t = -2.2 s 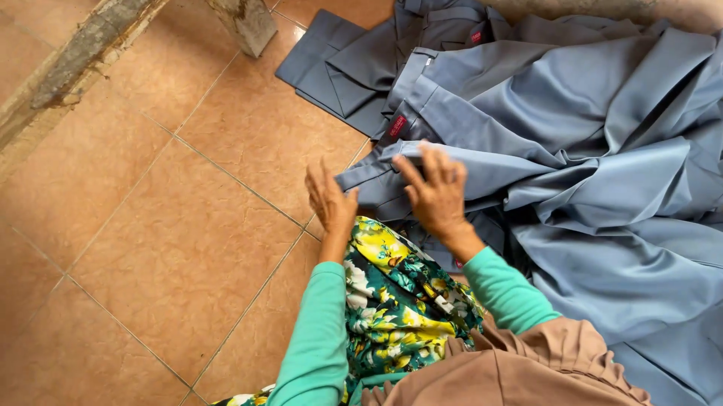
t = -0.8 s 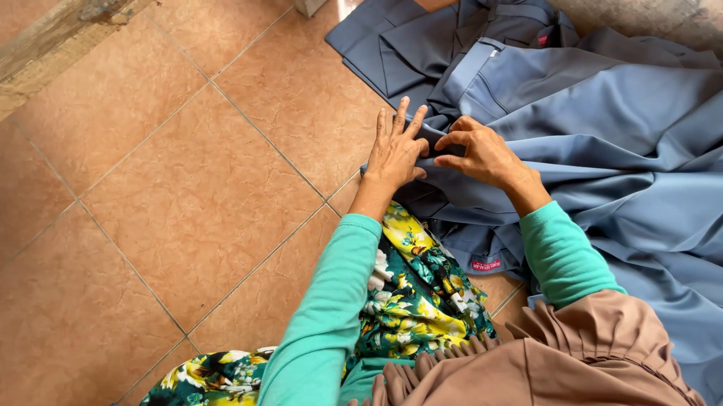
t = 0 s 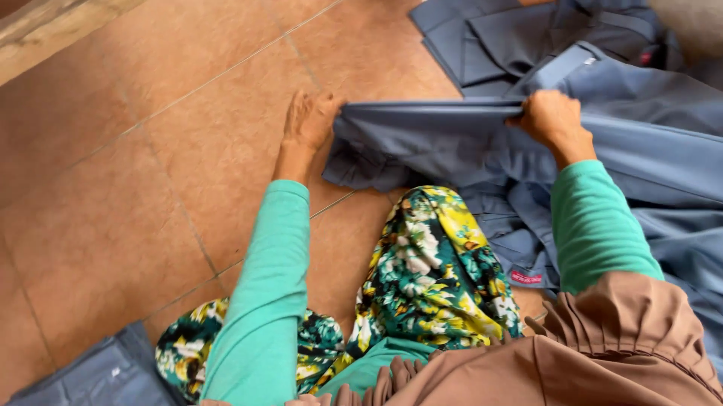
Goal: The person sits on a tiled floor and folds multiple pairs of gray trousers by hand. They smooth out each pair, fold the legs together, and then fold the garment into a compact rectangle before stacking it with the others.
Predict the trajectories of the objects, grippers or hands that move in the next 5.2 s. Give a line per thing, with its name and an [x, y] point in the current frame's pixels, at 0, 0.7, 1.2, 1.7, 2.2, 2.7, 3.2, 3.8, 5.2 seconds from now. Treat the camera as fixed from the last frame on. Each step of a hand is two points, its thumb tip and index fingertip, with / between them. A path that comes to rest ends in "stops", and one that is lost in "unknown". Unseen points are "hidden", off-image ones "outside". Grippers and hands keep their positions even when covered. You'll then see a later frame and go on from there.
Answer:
gray trousers: [474, 141] [276, 193] [233, 223] [211, 233] [215, 245] [223, 238] [224, 242] [228, 239] [267, 212]
left hand: [335, 111]/[342, 107] [148, 296]/[155, 293] [226, 233]/[258, 242] [115, 282]/[132, 288] [169, 294]/[167, 308] [222, 256]/[216, 251] [237, 277]/[226, 252] [260, 272]/[248, 253] [291, 261]/[281, 252]
right hand: [511, 117]/[529, 117] [320, 216]/[321, 218] [264, 246]/[260, 243] [300, 246]/[285, 245] [364, 253]/[349, 228] [344, 183]/[348, 164] [370, 204]/[361, 194] [365, 214]/[372, 176] [375, 152]/[374, 124]

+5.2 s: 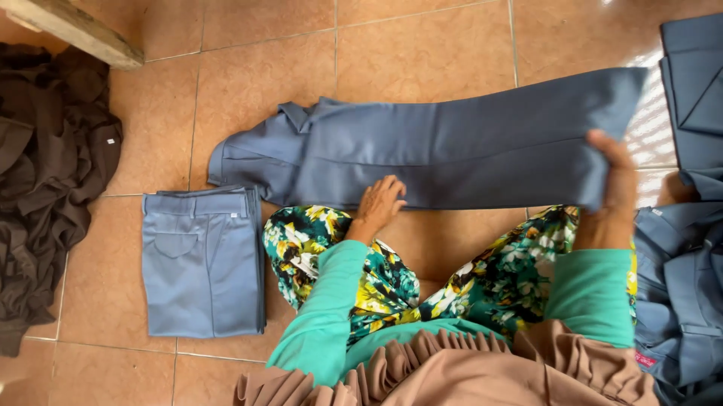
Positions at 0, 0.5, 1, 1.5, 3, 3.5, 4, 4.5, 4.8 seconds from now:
gray trousers: [424, 149] [469, 147] [399, 152] [408, 154] [390, 132] [395, 135] [387, 134] [396, 130] [400, 132]
left hand: [406, 205]/[403, 193] [512, 192]/[511, 182] [399, 160]/[387, 155] [411, 176]/[400, 159] [306, 140]/[285, 133] [302, 150]/[283, 149] [299, 129]/[288, 122] [421, 161]/[403, 156] [414, 156]/[403, 141]
right hand: [591, 136]/[596, 111] [647, 93]/[667, 62] [466, 163]/[470, 146] [534, 165]/[557, 130] [404, 68]/[406, 58] [397, 112]/[392, 97] [542, 161]/[542, 150] [538, 163]/[547, 150] [535, 162]/[547, 150]

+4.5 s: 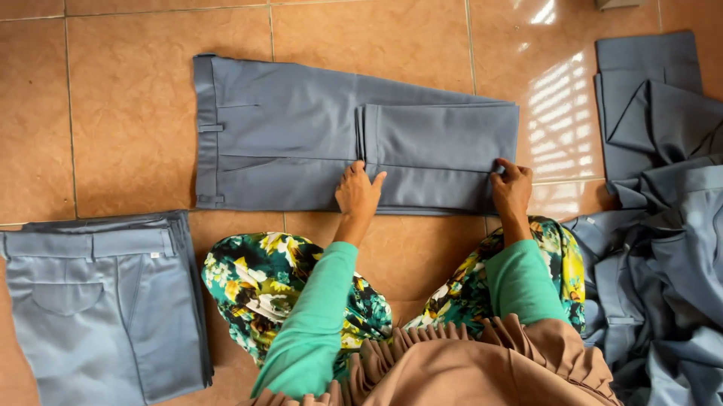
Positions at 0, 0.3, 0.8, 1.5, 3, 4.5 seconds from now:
gray trousers: [356, 141] [362, 145] [361, 150] [352, 175] [387, 180] [365, 185]
left hand: [383, 175]/[363, 168] [377, 171]/[364, 154] [359, 209]/[359, 183] [435, 238]/[429, 246] [344, 213]/[331, 209] [372, 238]/[358, 232]
right hand: [494, 175]/[502, 161] [493, 175]/[502, 162] [500, 176]/[503, 169] [341, 191]/[347, 158] [402, 250]/[408, 194] [417, 185]/[416, 181]

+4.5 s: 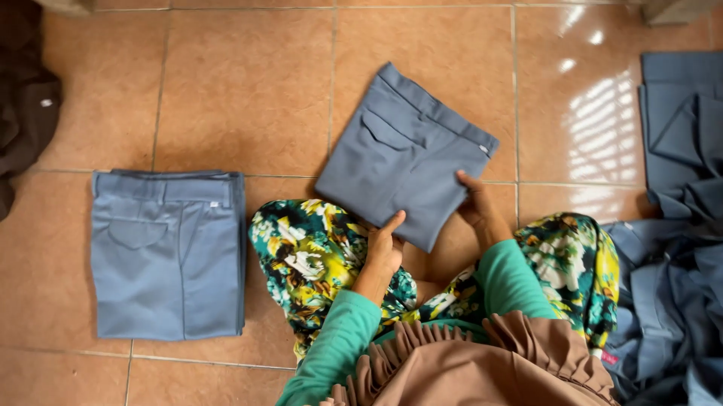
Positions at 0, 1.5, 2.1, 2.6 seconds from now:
gray trousers: [407, 156] [152, 258] [139, 259] [152, 250]
left hand: [407, 206]/[394, 203] [199, 317]/[161, 331] [190, 215]/[160, 203] [202, 213]/[175, 200]
right hand: [454, 168]/[453, 168] [211, 211]/[219, 184] [206, 212]/[184, 190] [213, 212]/[189, 190]

